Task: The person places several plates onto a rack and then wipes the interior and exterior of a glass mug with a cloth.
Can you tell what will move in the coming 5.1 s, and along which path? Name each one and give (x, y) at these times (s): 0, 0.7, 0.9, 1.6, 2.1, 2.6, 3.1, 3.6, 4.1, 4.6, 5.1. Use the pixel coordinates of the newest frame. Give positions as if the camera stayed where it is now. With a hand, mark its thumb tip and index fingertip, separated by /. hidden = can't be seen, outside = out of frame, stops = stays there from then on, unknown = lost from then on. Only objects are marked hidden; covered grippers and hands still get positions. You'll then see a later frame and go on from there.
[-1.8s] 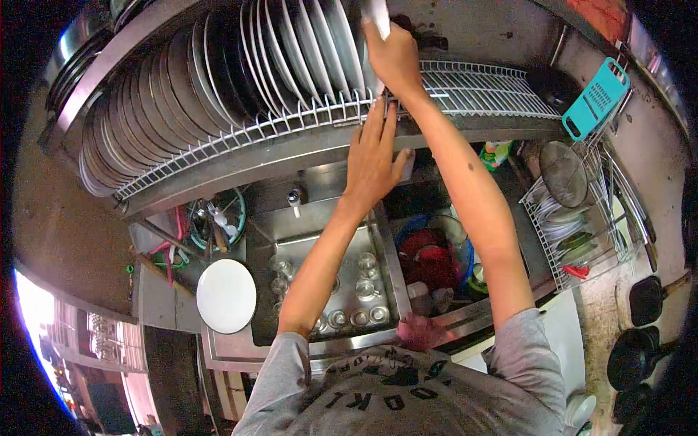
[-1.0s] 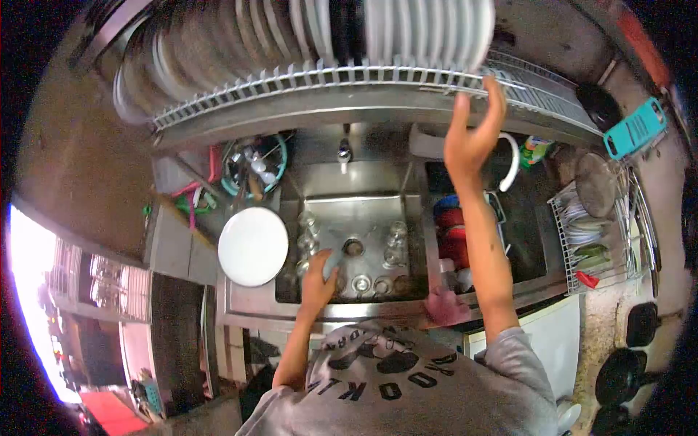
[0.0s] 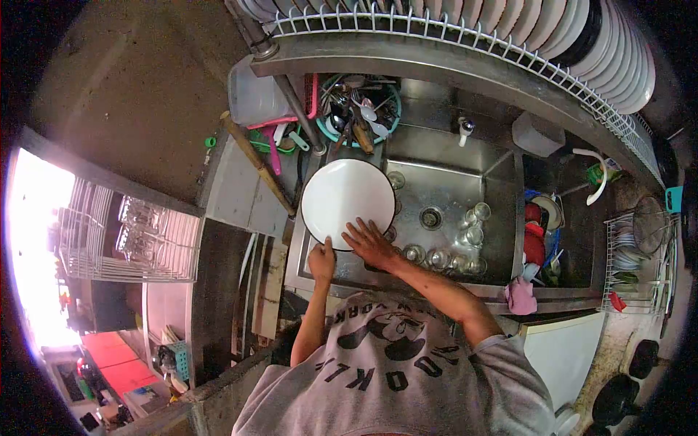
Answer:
white plate: (348, 204) (347, 206) (349, 208) (535, 213) (669, 182) (660, 111) (650, 83) (648, 89) (651, 99) stops
left hand: (328, 239)/(327, 253) (323, 237)/(326, 251) (328, 240)/(329, 254) (560, 260)/(553, 244) (636, 219)/(643, 182) (633, 167)/(639, 133) (622, 160)/(631, 134) (610, 179)/(624, 161) (442, 269)/(444, 262) (339, 248)/(328, 243) (328, 238)/(321, 242)
right hand: (354, 250)/(345, 233) (359, 248)/(347, 235) (366, 250)/(353, 237) (534, 278)/(543, 257) (676, 220)/(674, 208) (668, 120)/(664, 118) (650, 91)/(646, 90) (659, 104)/(641, 85) (552, 205)/(553, 196) (371, 258)/(365, 236) (368, 251)/(362, 240)

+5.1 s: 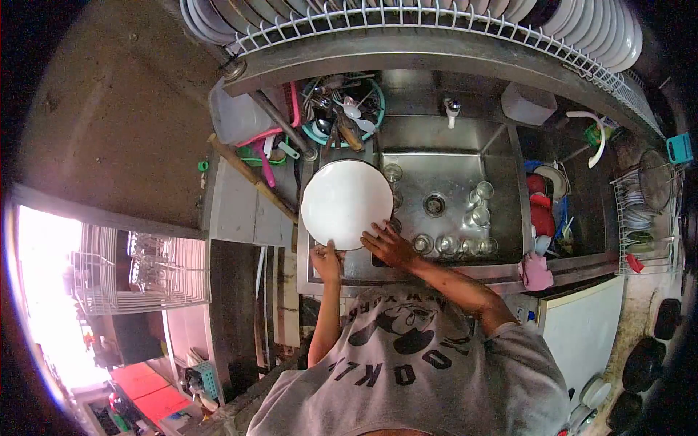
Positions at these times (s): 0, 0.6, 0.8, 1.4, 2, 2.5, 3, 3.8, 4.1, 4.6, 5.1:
white plate: (347, 204) (347, 204) (348, 208) (474, 212) (656, 156) (648, 77) (628, 38) (624, 33) (611, 33) stops
left hand: (330, 241)/(325, 246) (333, 238)/(324, 236) (334, 242)/(320, 231) (482, 254)/(462, 219) (636, 215)/(647, 179) (636, 132)/(639, 95) (623, 125)/(628, 91) (618, 125)/(628, 94) (607, 152)/(611, 138) (417, 251)/(416, 250) (341, 244)/(339, 246)
right hand: (372, 248)/(365, 238) (372, 247)/(364, 238) (375, 250)/(365, 242) (483, 264)/(481, 248) (667, 201)/(663, 189) unknown

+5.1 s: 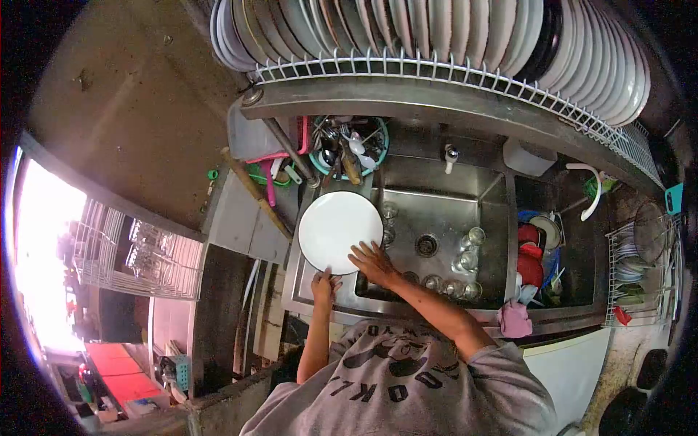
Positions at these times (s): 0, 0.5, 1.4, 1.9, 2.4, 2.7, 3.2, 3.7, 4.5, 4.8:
white plate: (340, 232) (341, 235) (619, 249) (671, 169) (653, 113) (638, 95) (634, 88) (634, 86) (642, 104) (650, 119)
left hand: (328, 269)/(327, 271) (326, 267)/(326, 264) (607, 286)/(608, 262) (646, 212)/(653, 181) (638, 179)/(646, 148) (632, 172)/(638, 140) (628, 172)/(635, 142) (641, 153)/(644, 142) (644, 72)/(642, 66) (650, 79)/(648, 78)
right hand: (363, 268)/(350, 254) (366, 269)/(355, 258) (599, 297)/(609, 286) (681, 198)/(680, 188) (667, 124)/(664, 123) (652, 104)/(649, 108) (642, 92)/(638, 99) (640, 92)/(637, 93) (655, 105)/(644, 110) (667, 128)/(655, 124)

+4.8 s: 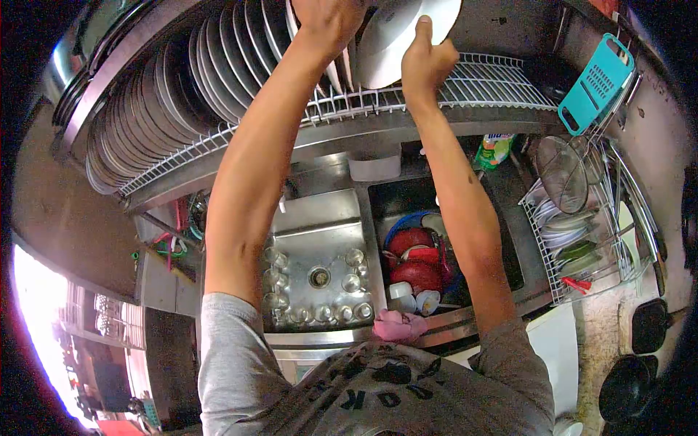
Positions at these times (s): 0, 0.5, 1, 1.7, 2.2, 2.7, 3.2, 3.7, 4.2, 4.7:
white plate: (404, 33) (408, 32) (399, 38) (371, 32) (356, 22) (363, 47) (363, 53) (363, 53) (363, 53) hidden
left hand: outside outside outside outside outside/(317, 1) outside outside (316, 85)/(312, 71) (320, 307)/(320, 307) (287, 326)/(287, 326)
right hand: (422, 17)/(417, 31) (425, 21)/(421, 26) (416, 20)/(411, 32) (361, 14)/(370, 27) (336, 29)/(354, 26) outside/(349, 3) outside/(367, 4) (414, 41)/(397, 32) (376, 237)/(377, 233) (346, 305)/(348, 300)

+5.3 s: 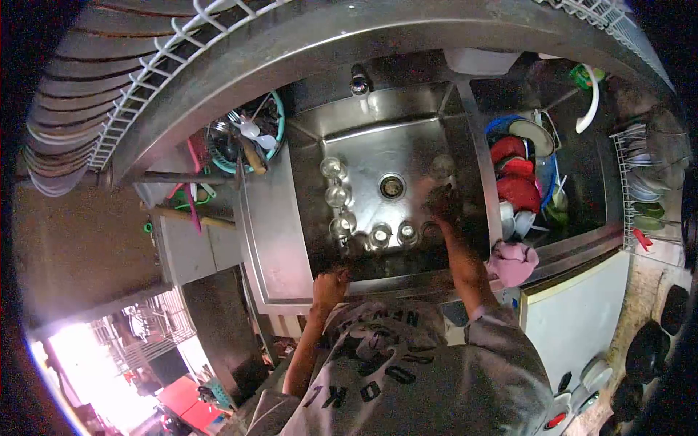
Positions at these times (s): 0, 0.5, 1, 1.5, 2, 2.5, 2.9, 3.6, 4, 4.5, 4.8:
clear glass mug: (440, 197) (426, 208) (372, 247) (339, 214) (384, 234) (413, 280) (415, 266) (405, 269) (381, 276) (403, 278) (409, 286)
pink cloth: (511, 263) (511, 263) (511, 263) (511, 260) (471, 263) (458, 217) (456, 247) (422, 240) (420, 243) (418, 271) (437, 223)
left hand: (346, 273)/(346, 270) (354, 270)/(353, 266) (349, 221)/(373, 218) (366, 228)/(330, 202) (380, 235)/(375, 218) (382, 265)/(411, 246) (395, 250)/(416, 240) (391, 265)/(412, 243) (358, 261)/(403, 253) (397, 264)/(409, 245) (409, 281)/(424, 268)
right hand: (429, 202)/(434, 186) (422, 213)/(433, 193) (372, 271)/(383, 240) (498, 272)/(515, 255) (467, 291)/(464, 273) (472, 225)/(464, 205) (452, 268)/(452, 240) (429, 270)/(443, 232) (415, 265)/(418, 239) (418, 313)/(431, 284) (436, 259)/(442, 233)

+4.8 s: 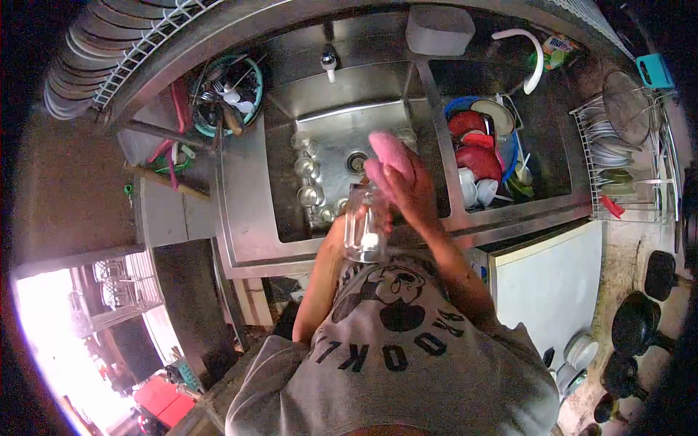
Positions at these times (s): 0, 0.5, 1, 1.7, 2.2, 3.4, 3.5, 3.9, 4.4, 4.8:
clear glass mug: (366, 222) (357, 215) (342, 188) (337, 190) (345, 191) (335, 192) (328, 191) (329, 197) (371, 217) (370, 219)
pink cloth: (390, 160) (385, 178) (381, 211) (364, 201) (374, 203) (378, 224) (392, 232) (441, 200) (391, 192) (397, 192)
left hand: (365, 211)/(380, 205) (357, 201)/(357, 178) (317, 178)/(338, 168) (311, 180)/(342, 163) (319, 183)/(347, 162) (321, 186)/(319, 160) (308, 187)/(315, 156) (315, 196)/(320, 153) (378, 217)/(366, 175) (380, 219)/(359, 163)
right hand: (386, 176)/(389, 150) (378, 195)/(383, 167) (380, 231)/(376, 205) (373, 220)/(385, 192) (378, 223)/(410, 181) (378, 223)/(372, 208) (381, 233)/(374, 215) (402, 224)/(405, 190) (399, 173)/(389, 167) (395, 188)/(392, 173)

